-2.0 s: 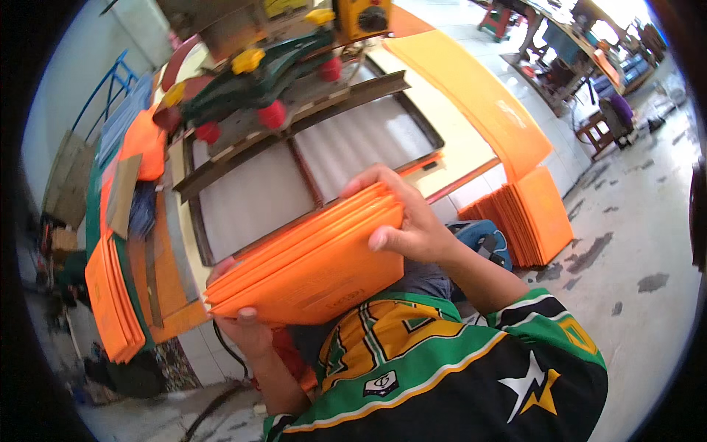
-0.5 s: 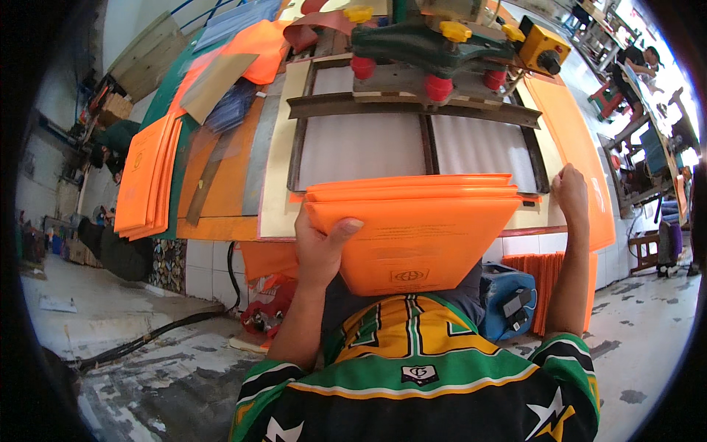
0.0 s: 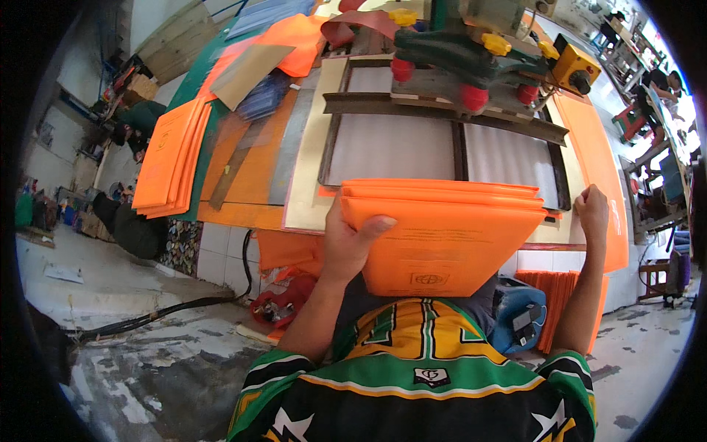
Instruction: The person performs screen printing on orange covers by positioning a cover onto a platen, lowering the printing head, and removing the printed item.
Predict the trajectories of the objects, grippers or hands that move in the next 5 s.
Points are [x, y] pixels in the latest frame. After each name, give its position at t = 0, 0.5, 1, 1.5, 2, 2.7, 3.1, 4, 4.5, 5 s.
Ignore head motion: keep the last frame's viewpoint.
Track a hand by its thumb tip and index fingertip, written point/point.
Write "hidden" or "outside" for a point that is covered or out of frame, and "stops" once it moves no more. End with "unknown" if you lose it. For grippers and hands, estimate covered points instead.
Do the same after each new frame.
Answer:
left hand: [391, 217]/[378, 188] [393, 215]/[380, 186] [397, 216]/[383, 190] [382, 221]/[365, 193] [366, 252]/[340, 209] [386, 218]/[374, 192] [390, 219]/[379, 192] [395, 219]/[379, 192] [397, 217]/[383, 189] [401, 217]/[382, 187]
right hand: [584, 197]/[587, 199] [586, 195]/[587, 195] [587, 199]/[589, 196] [595, 189]/[598, 196] [606, 188]/[608, 190] [612, 180]/[612, 166] [620, 186]/[619, 170] [574, 169]/[569, 138] [377, 188]/[389, 177] [368, 187]/[383, 179]

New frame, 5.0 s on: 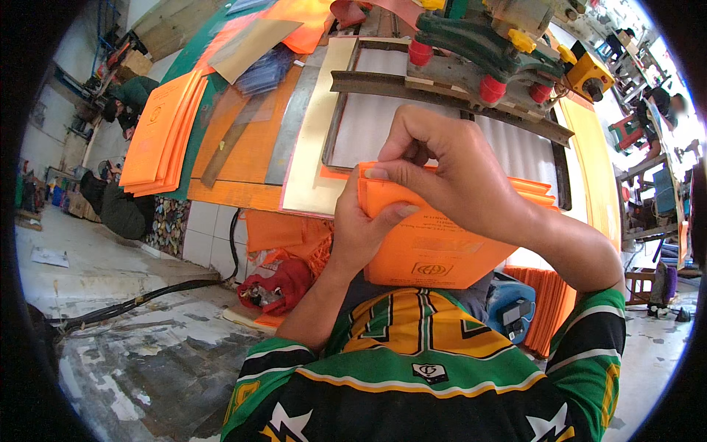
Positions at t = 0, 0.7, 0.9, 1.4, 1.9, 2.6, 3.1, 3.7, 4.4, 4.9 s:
stack of orange covers: [446, 230] [447, 237] [448, 238] [447, 240] [449, 243] [449, 243] [450, 242] [449, 235] [437, 227] [431, 278]
left hand: [411, 204]/[391, 171] [412, 237]/[385, 198] [414, 244]/[386, 200] [415, 248]/[386, 203] [416, 260]/[386, 214] [416, 261]/[387, 215] [421, 261]/[391, 213] [399, 260]/[366, 212] [364, 237]/[337, 186] [356, 298]/[335, 242]
right hand: [386, 170]/[402, 162] [394, 195]/[411, 190] [395, 202]/[414, 194] [399, 203]/[409, 199] [404, 209]/[414, 205] [403, 204]/[414, 202] [412, 193]/[423, 191] [398, 197]/[417, 189] [575, 188]/[579, 188] [567, 225]/[576, 224]

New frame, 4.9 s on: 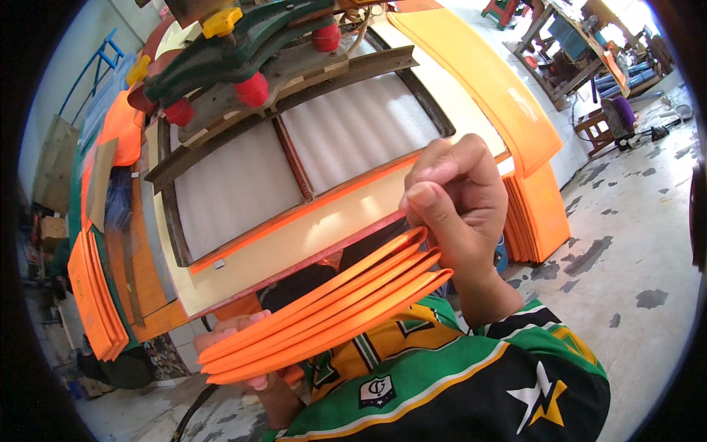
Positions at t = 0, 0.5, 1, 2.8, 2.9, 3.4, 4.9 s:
left hand: [262, 377]/[224, 334] [269, 391]/[226, 339] [267, 391]/[228, 339] [256, 382]/[224, 333] stops
right hand: [416, 193]/[434, 179] [423, 235]/[447, 215] [428, 246]/[452, 222] [419, 250]/[444, 230] [420, 250]/[444, 230] [431, 243]/[451, 224] [441, 260]/[462, 236]

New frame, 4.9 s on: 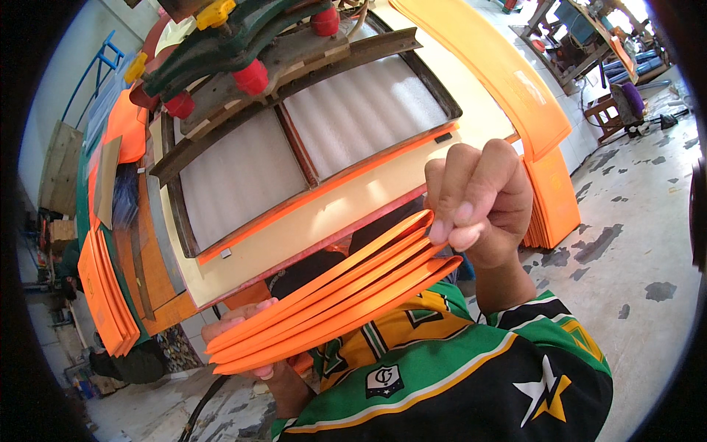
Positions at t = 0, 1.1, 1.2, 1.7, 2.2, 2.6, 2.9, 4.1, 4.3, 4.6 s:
stack of orange covers: [336, 301] [336, 301] [335, 302] [334, 301] [332, 299] [327, 292] [326, 291] [319, 280] [317, 267] [307, 245]
left hand: [264, 372]/[232, 321] [263, 371]/[234, 322] [261, 373]/[232, 324] [259, 372]/[233, 323] [260, 371]/[228, 322] [256, 367]/[222, 318] [254, 364]/[218, 318] [246, 357]/[221, 303] [243, 341]/[219, 292] [232, 310]/[207, 271]
right hand: [446, 244]/[468, 220] [445, 273]/[460, 245] [455, 271]/[471, 237] [451, 289]/[468, 248] [454, 269]/[470, 237] [468, 275]/[491, 230] [457, 270]/[479, 231] [545, 104]/[538, 107] [494, 48]/[491, 53] [464, 70]/[465, 73]

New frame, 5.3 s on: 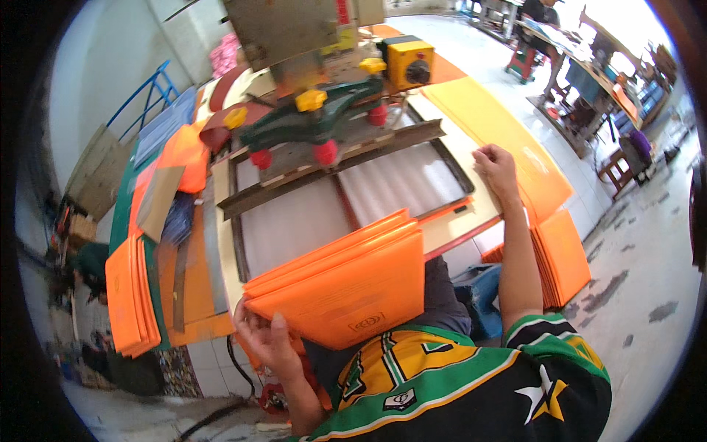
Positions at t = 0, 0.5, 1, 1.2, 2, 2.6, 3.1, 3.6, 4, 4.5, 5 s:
left hand: [277, 316]/[244, 298] [261, 318]/[237, 303] [260, 319]/[234, 303] [260, 321]/[234, 305] [292, 433]/[418, 368] [271, 393]/[505, 374] outside/[466, 424] outside/[468, 428] outside/[430, 425] [233, 410]/[218, 341] [269, 331]/[239, 299]

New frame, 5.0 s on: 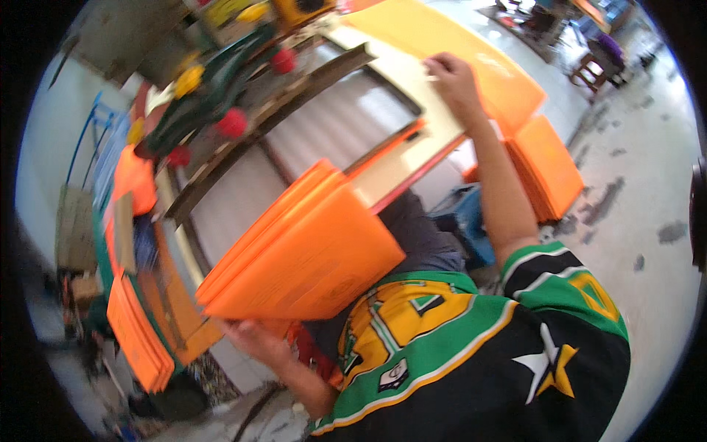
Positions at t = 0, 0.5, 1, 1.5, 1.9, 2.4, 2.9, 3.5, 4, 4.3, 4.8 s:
stack of orange covers: [300, 251] [296, 250] [300, 250] [294, 252] [293, 252] [294, 253] [295, 254] [293, 256] [297, 255] [300, 273] [206, 323]
left hand: [243, 328]/[214, 302] [250, 311]/[237, 284] [251, 316]/[239, 287] [242, 311]/[223, 291] [258, 325]/[232, 298] [254, 309]/[238, 289] [263, 306]/[239, 282] [263, 306]/[241, 284] [272, 315]/[240, 287] [268, 328]/[232, 296] [172, 375]/[162, 328]
right hand: [428, 64]/[426, 66] [426, 60]/[425, 64] [426, 60]/[424, 64] [416, 83]/[401, 93] [337, 240]/[330, 161] [326, 228]/[323, 183] [327, 235]/[325, 194] [312, 219]/[312, 193] [315, 233]/[319, 200] [304, 256]/[308, 208] [344, 187]/[311, 222]

